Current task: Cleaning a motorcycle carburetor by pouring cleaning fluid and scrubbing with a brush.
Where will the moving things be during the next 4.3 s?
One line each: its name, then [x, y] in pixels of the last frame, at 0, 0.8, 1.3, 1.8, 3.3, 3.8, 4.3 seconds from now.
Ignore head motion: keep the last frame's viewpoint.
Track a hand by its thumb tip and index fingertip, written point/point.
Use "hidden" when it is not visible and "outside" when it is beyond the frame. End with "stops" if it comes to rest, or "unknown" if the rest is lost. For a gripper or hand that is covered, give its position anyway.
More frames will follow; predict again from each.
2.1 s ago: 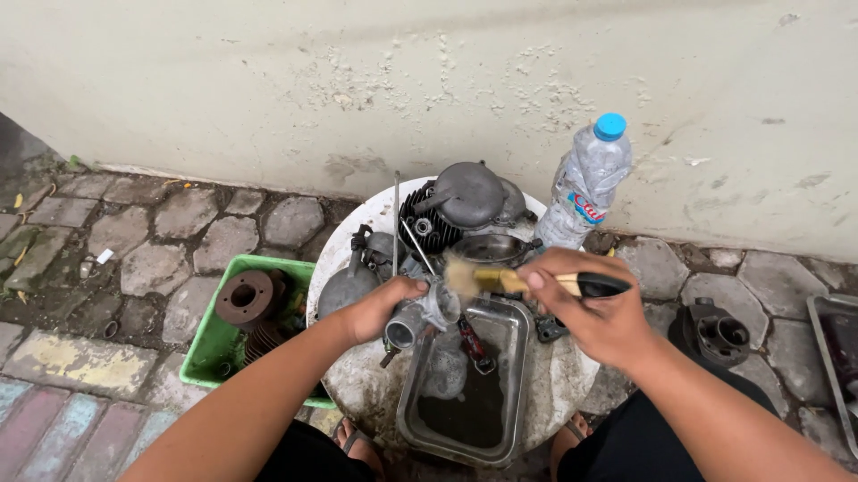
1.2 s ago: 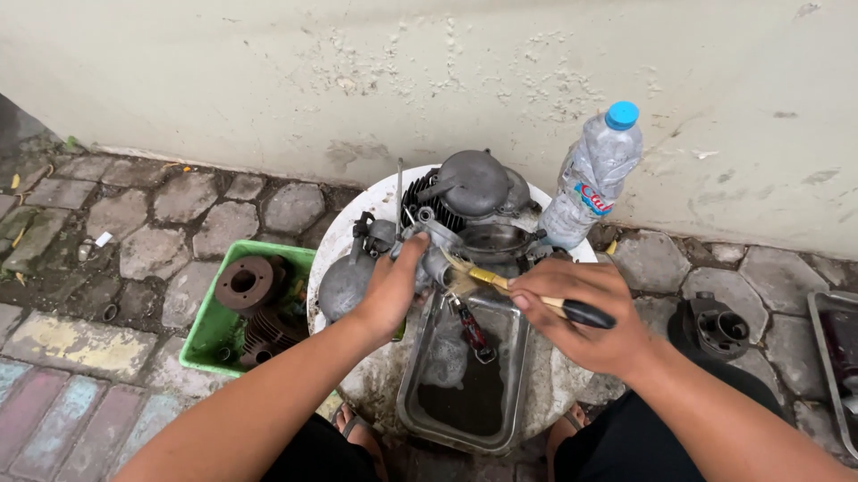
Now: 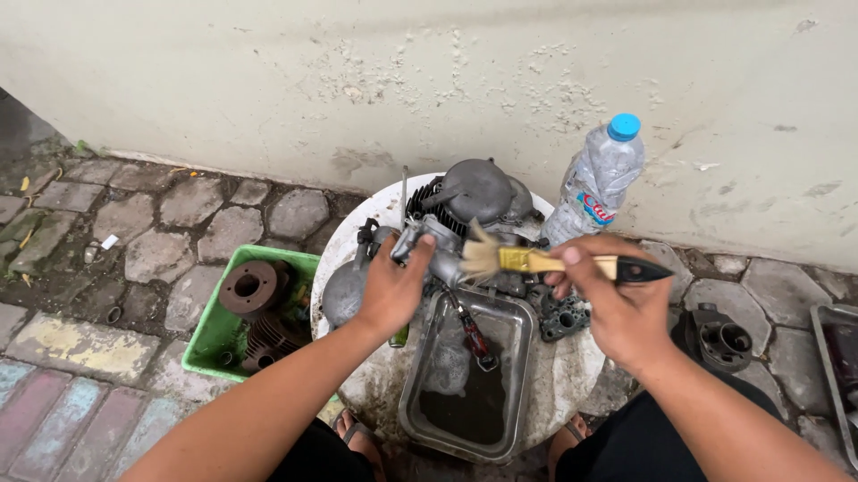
silver metal carburetor body: [434, 248] [436, 251] [435, 234] [418, 222] [415, 230] [406, 226] [427, 233]
paintbrush with black-tipped wooden handle: [556, 262] [551, 252] [494, 256] [418, 291] [397, 288] [385, 288] [397, 291]
clear plastic bottle with blue cap: [594, 187] [594, 187] [594, 187] [594, 187] [803, 106] [596, 249] [573, 188]
left hand: [435, 237]/[425, 260] [431, 248]/[421, 261] [413, 213]/[444, 214] [403, 201]/[431, 219] [400, 215]/[370, 208] [395, 212]/[393, 230] [419, 216]/[408, 243]
right hand: [567, 253]/[551, 256] [552, 247]/[548, 248] [490, 255]/[479, 242] [575, 169]/[651, 110] [784, 190]/[770, 161] [614, 182]/[682, 120] [654, 131]/[646, 145]

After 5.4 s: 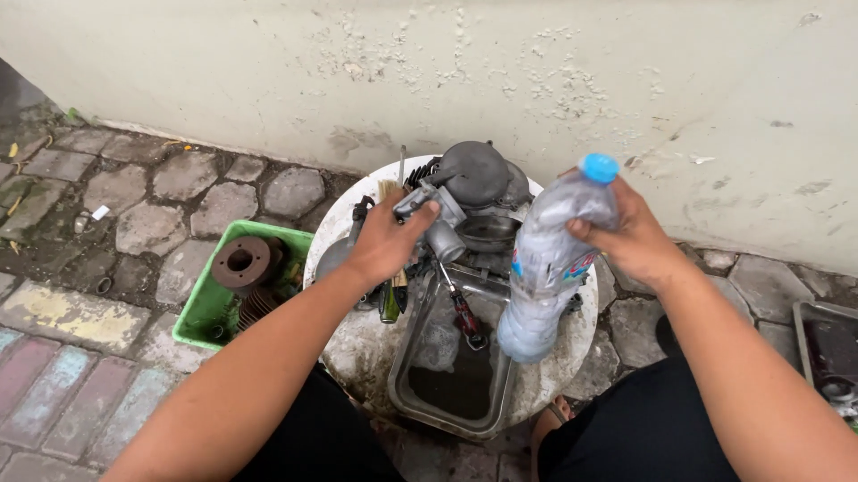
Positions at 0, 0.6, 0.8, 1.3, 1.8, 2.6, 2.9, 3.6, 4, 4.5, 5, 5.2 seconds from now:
silver metal carburetor body: [437, 220] [481, 251] [481, 252] [426, 212] [426, 225] [426, 226] [437, 259] [444, 267] [443, 264] [446, 264] [449, 269] [447, 259]
paintbrush with black-tipped wooden handle: [397, 272] [465, 299] [465, 298] [406, 275] [392, 285] [382, 285] [378, 275] [406, 222] [405, 218] [406, 219] [412, 219] [406, 213]
clear plastic bottle with blue cap: [554, 261] [545, 263] [537, 272] [558, 211] [575, 212] [585, 207] [580, 199] [573, 200] [584, 194] [592, 192] [594, 194] [582, 195]
left hand: [439, 200]/[418, 206] [463, 228]/[454, 225] [463, 226]/[454, 229] [410, 195]/[406, 212] [421, 205]/[392, 210] [425, 212]/[434, 226] [443, 249]/[415, 225] [439, 299]/[436, 248] [436, 298]/[435, 244] [439, 300]/[435, 243] [438, 303]/[441, 248] [441, 297]/[438, 238]
right hand: [555, 232]/[561, 186] [540, 271]/[544, 253] [505, 335]/[512, 285] [582, 245]/[578, 195] [637, 208]/[616, 189] [633, 190]/[615, 175] [627, 174]/[607, 168] [625, 165]/[602, 172] [643, 172]/[614, 167] [658, 175]/[626, 168] [658, 181]/[623, 168] [624, 205]/[609, 186]

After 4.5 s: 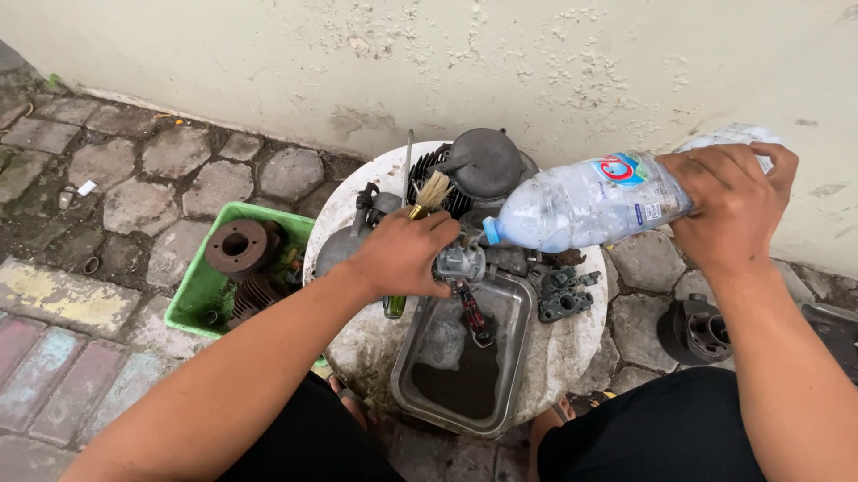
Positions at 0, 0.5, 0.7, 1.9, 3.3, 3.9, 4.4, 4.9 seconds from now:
silver metal carburetor body: [459, 261] [462, 266] [460, 257] [467, 257] [487, 291] [479, 293] stops
paintbrush with black-tipped wooden handle: [418, 212] [425, 213] [419, 206] [419, 207] [470, 217] [575, 239] [536, 254] [549, 247]
clear plastic bottle with blue cap: [623, 193] [625, 194] [608, 194] [589, 169] [602, 157] stops
left hand: [451, 299]/[448, 239] [449, 302]/[455, 244] [453, 296]/[452, 233] [465, 286]/[454, 243] [469, 322]/[490, 273] [468, 329]/[482, 253] [477, 323]/[492, 254] [473, 322]/[474, 253]
right hand: [694, 177]/[660, 168] [692, 182]/[655, 167] [649, 205]/[636, 185] [576, 238]/[599, 191] [513, 235]/[504, 218] [599, 227]/[583, 231] [538, 248]/[526, 248] [554, 233]/[545, 239]

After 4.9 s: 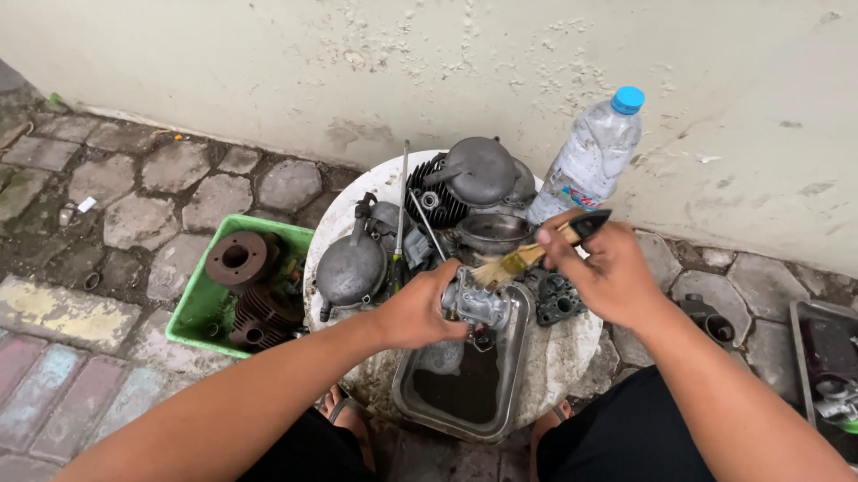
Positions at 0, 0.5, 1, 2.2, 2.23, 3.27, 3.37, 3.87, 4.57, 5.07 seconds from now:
silver metal carburetor body: [475, 301] [474, 298] [472, 299] [469, 295] [469, 295] hidden hidden hidden hidden [455, 264]
paintbrush with black-tipped wooden handle: [540, 249] [549, 243] [533, 247] [543, 248] [539, 249] [529, 266] [534, 264] [529, 266] [524, 269] [533, 262]
right hand: [545, 235]/[537, 241] [552, 229]/[542, 238] [542, 241]/[529, 249] [546, 235]/[532, 243] [541, 240]/[530, 249] [530, 257]/[514, 266] [533, 255]/[519, 265] [526, 260]/[511, 273] [529, 254]/[514, 271] [536, 255]/[526, 269]

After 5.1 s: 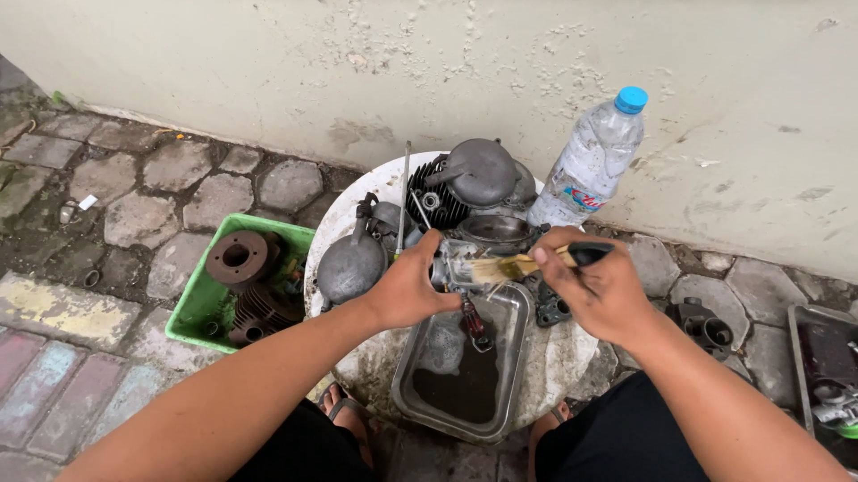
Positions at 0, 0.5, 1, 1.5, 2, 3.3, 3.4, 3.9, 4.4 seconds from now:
silver metal carburetor body: [457, 265] [457, 265] [460, 268] [472, 290] [474, 288] [452, 258] stops
paintbrush with black-tipped wooden handle: [536, 262] [531, 265] [527, 269] [566, 245] [545, 247] [534, 259] [528, 261] [537, 263] [529, 266]
left hand: [469, 300]/[438, 231] [467, 297]/[439, 230] [469, 299]/[442, 230] [466, 324]/[468, 259] [473, 319]/[469, 246] [458, 288]/[431, 224] stops
right hand: [539, 256]/[529, 269] [528, 260]/[514, 276] [534, 253]/[522, 269] [558, 233]/[549, 239] [551, 235]/[539, 246] [532, 254]/[513, 263] [533, 251]/[514, 263] [534, 256]/[516, 265] [529, 254]/[510, 268]

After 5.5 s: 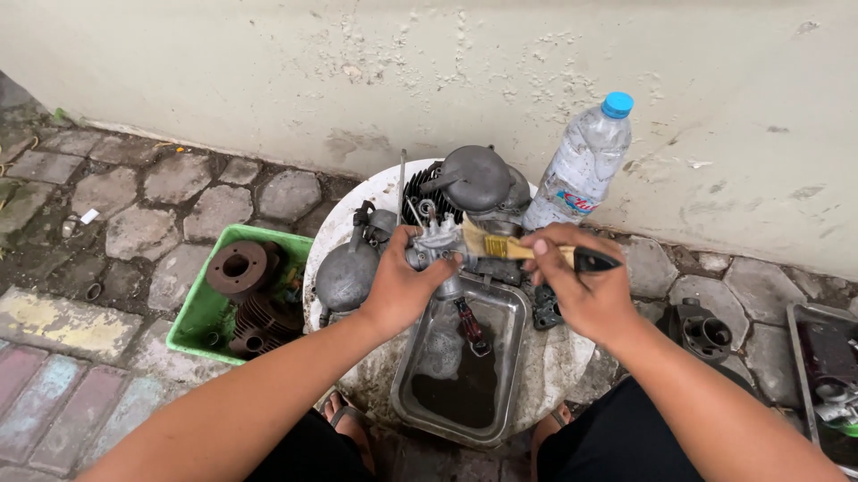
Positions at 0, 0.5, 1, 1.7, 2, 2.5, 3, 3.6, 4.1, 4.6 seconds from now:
silver metal carburetor body: [438, 252] [433, 249] [431, 246] [433, 258] [437, 263] [444, 259] [446, 260] [439, 260] [453, 280] [454, 279]
paintbrush with black-tipped wooden handle: [534, 250] [512, 280] [531, 258] [526, 264] [514, 260] [522, 258] [523, 261] [548, 243] [540, 254] [533, 252]
left hand: [461, 259]/[432, 242] [447, 234]/[398, 229] [432, 233]/[417, 244] [442, 280]/[436, 239] [435, 282]/[439, 246] [440, 280]/[442, 249] [440, 282]/[441, 250] [437, 286]/[427, 245] [440, 293]/[451, 255] [438, 300]/[455, 235]
right hand: [539, 243]/[525, 246] [510, 271]/[485, 267] [531, 256]/[514, 258] [538, 262]/[518, 252] [523, 265]/[516, 255] [522, 259]/[519, 256] [521, 260]/[516, 264] [553, 236]/[548, 238] [552, 245]/[543, 243] [536, 251]/[531, 251]

